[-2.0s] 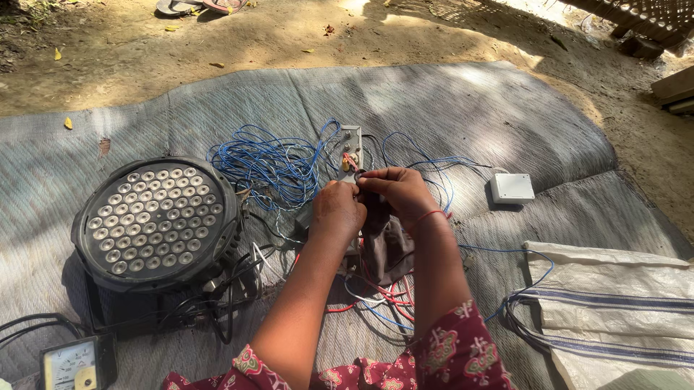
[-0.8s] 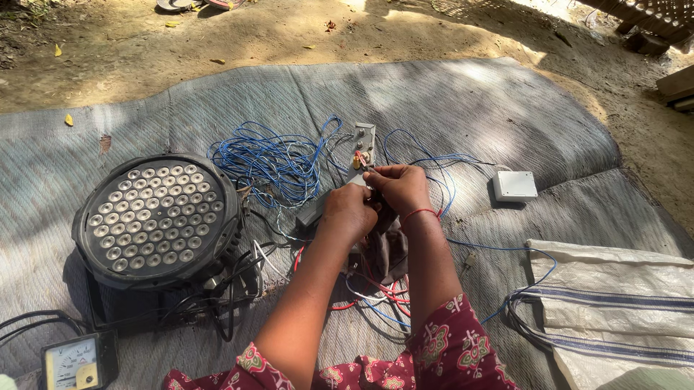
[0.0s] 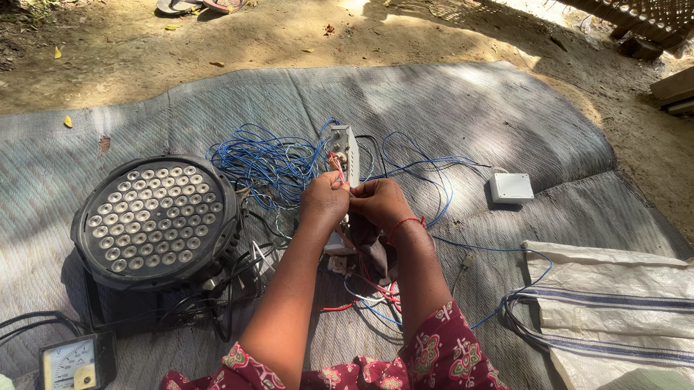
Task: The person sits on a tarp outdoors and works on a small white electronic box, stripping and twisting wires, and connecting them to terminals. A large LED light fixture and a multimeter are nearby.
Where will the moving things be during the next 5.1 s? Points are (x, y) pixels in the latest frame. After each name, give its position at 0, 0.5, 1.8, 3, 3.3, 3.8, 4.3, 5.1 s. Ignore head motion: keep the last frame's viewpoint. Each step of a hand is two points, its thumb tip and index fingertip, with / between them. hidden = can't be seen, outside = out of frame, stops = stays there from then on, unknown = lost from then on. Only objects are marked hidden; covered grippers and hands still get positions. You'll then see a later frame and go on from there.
red and white cable with plugs: (343, 181) (342, 180) (351, 175) stops
left hand: (347, 187)/(343, 178) (344, 180)/(347, 174) (351, 191)/(357, 188) (351, 171)/(348, 168) (351, 168)/(349, 163) (351, 167)/(349, 162) (349, 171)/(344, 165) (351, 174)/(344, 166)
right hand: (344, 200)/(350, 200) (338, 208)/(340, 207) (352, 175)/(355, 168) (360, 170)/(363, 168) (352, 173)/(355, 169) (342, 180)/(352, 174) (343, 183)/(351, 177) (344, 187)/(354, 187)

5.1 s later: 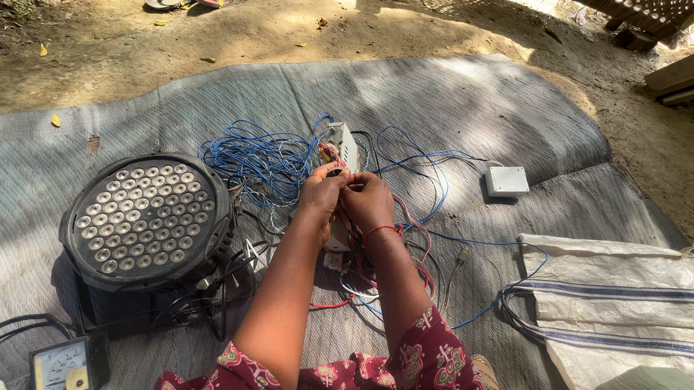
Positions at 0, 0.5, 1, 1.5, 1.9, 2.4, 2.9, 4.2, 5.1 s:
left hand: (345, 170)/(338, 163) (348, 175)/(341, 166) (348, 176)/(342, 165) (348, 179)/(338, 170) (347, 180)/(338, 170) stops
right hand: (339, 184)/(349, 184) (340, 186)/(347, 187) (340, 190)/(345, 190) (339, 193)/(343, 191) (338, 193)/(342, 193) stops

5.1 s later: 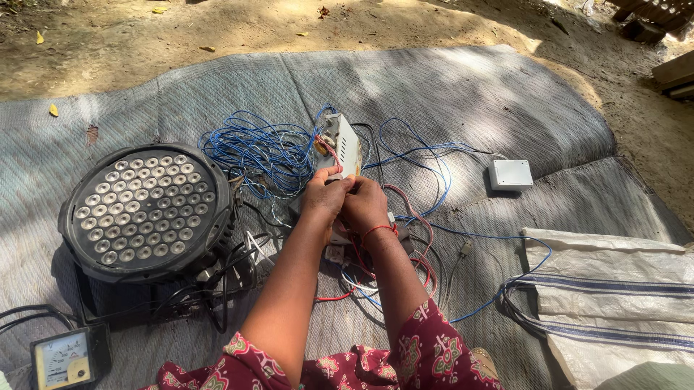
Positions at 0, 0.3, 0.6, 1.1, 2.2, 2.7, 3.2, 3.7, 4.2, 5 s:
dark brown cloth: (355, 236) (357, 238) (361, 236) (362, 236) (366, 225) (369, 224) (372, 227) stops
red and white cable with plugs: (338, 168) (338, 168) (341, 168) (338, 178) (351, 173) (358, 176) (361, 178) (359, 174) stops
left hand: (351, 179)/(340, 169) (351, 178)/(340, 168) (339, 181)/(343, 166) (332, 166)/(342, 177) (351, 186)/(351, 187) (362, 197)/(359, 194) (367, 204)/(365, 196) (370, 202)/(366, 198) (369, 203)/(363, 202) (364, 208)/(361, 202)
right hand: (336, 192)/(342, 189) (339, 191)/(343, 189) (339, 185)/(343, 187) (334, 196)/(336, 199) (367, 161)/(362, 163) (365, 158)/(363, 160) (364, 157)/(358, 160) (359, 157)/(354, 162) (359, 159)/(353, 164) (354, 158)/(348, 166)

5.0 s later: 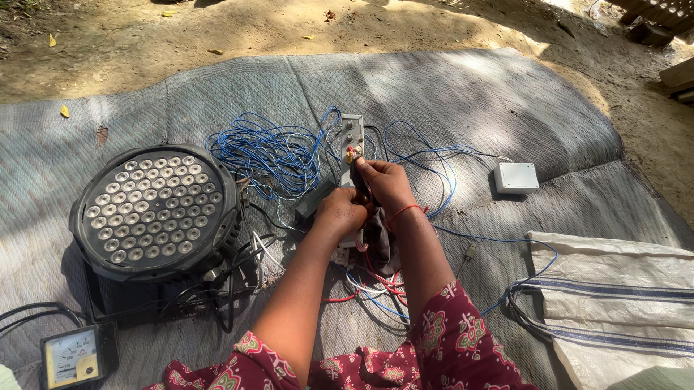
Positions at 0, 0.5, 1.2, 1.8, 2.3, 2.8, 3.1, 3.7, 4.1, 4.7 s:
left hand: (369, 210)/(366, 203) (374, 209)/(365, 204) (358, 212)/(357, 204) (360, 210)/(357, 207) (360, 208)/(356, 205) (355, 209)/(354, 206) stops
right hand: (359, 160)/(354, 167) (355, 161)/(353, 169) (354, 165)/(349, 176) stops

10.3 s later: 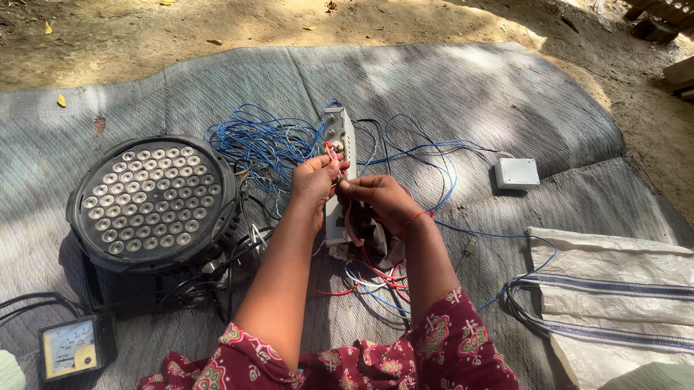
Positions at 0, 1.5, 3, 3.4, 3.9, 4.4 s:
left hand: (337, 159)/(345, 156) (340, 163)/(349, 163) (340, 164)/(349, 163) (341, 165)/(348, 161) (342, 163)/(352, 165) (336, 169)/(350, 173)
right hand: (345, 185)/(338, 191) (350, 199)/(348, 214) (345, 202)/(344, 210) (345, 209)/(344, 218) (343, 206)/(345, 216) (342, 202)/(341, 209)

